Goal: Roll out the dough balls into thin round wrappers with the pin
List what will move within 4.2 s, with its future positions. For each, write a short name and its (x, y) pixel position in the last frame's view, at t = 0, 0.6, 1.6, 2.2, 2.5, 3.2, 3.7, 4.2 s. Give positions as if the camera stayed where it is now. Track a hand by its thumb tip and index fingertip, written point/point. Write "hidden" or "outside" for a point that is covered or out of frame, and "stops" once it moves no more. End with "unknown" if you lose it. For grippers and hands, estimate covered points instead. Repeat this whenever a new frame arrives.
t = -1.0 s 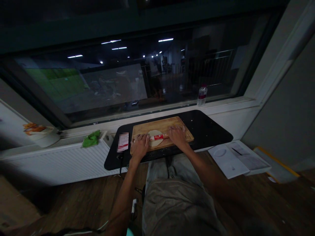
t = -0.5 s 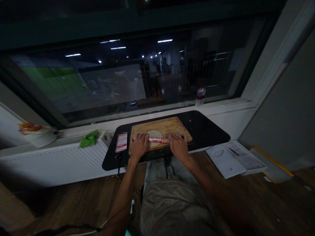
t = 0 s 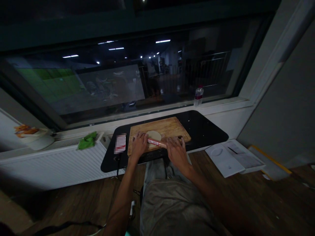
wooden rolling pin with red and white label: (157, 143) (157, 142) (155, 134) (155, 136) (156, 137) (156, 140) (155, 138) (155, 136)
right hand: (167, 144)/(165, 139) (166, 140)/(165, 138) (166, 124)/(166, 125) unknown

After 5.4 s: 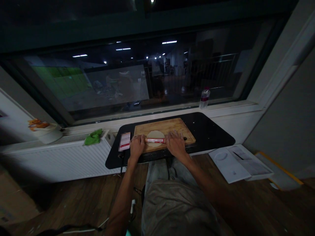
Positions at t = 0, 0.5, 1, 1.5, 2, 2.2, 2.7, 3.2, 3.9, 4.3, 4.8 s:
left hand: (143, 135)/(144, 138) (142, 135)/(144, 137) (142, 135)/(144, 138) (143, 135)/(144, 138) (143, 136)/(145, 138) (143, 136)/(145, 139) (143, 136)/(144, 138) (143, 135)/(144, 138) (143, 136)/(145, 138) (143, 135)/(143, 135) (145, 136)/(142, 131)
right hand: (167, 136)/(167, 135) (166, 132)/(167, 134) (166, 128)/(166, 129) (165, 132)/(164, 128) (165, 135)/(165, 131) (166, 137)/(165, 135) (164, 133)/(165, 132) (164, 131)/(164, 127) (166, 136)/(167, 133) (166, 138)/(165, 136) (164, 132)/(164, 131)

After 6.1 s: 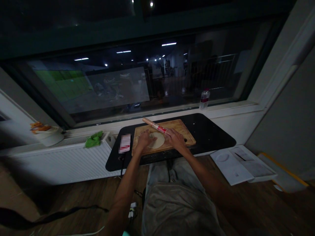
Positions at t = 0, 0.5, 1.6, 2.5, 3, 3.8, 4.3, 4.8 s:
wooden rolling pin with red and white label: (160, 128) (161, 129) (159, 133) (158, 136) (159, 138) (158, 140) (158, 136) (158, 139)
left hand: (156, 137)/(151, 133) (153, 133)/(150, 135) (143, 135)/(141, 129) (146, 135)/(147, 135) (145, 134)/(146, 137) (145, 135)/(146, 136) (146, 134)/(146, 136) (145, 137)/(146, 142)
right hand: (165, 133)/(165, 129) (166, 134)/(165, 128) (165, 136)/(163, 133) (166, 131)/(166, 134) (167, 135)/(166, 136) (166, 137)/(166, 135) (165, 131)/(166, 130) (167, 133)/(168, 134)

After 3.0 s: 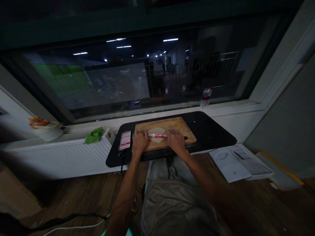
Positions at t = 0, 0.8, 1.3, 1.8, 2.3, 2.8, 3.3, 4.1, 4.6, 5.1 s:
wooden rolling pin with red and white label: (159, 135) (158, 137) (159, 133) (158, 136) (158, 138) (159, 140) (159, 143) (159, 137) stops
left hand: (146, 131)/(147, 134) (146, 132)/(146, 133) (146, 131)/(146, 133) (145, 134)/(146, 138) (146, 137)/(147, 135) (146, 140)/(149, 137) (146, 145)/(149, 141) (146, 134)/(147, 133) stops
right hand: (168, 132)/(167, 133) (167, 134)/(166, 132) (166, 128)/(167, 128) (168, 130)/(169, 131) (169, 133)/(169, 132) (171, 137)/(169, 133) (171, 142)/(168, 135) (167, 129)/(167, 131) (167, 127)/(167, 127) (165, 130)/(166, 129)

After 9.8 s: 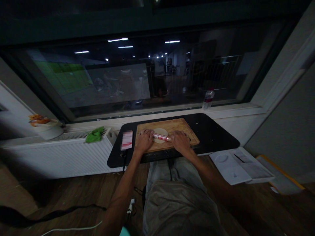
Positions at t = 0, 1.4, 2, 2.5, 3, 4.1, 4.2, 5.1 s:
wooden rolling pin with red and white label: (162, 137) (163, 135) (161, 139) (162, 137) (163, 135) (163, 128) (165, 122) (166, 124)
left hand: (152, 132)/(154, 132) (154, 133)/(155, 133) (154, 133)/(157, 130) (153, 134)/(156, 130) (154, 132)/(155, 132) (148, 129)/(146, 125) (151, 130)/(148, 126) (156, 133)/(151, 136)
right hand: (172, 135)/(172, 135) (172, 132)/(173, 132) (169, 140)/(167, 137) (169, 133)/(170, 133) unknown

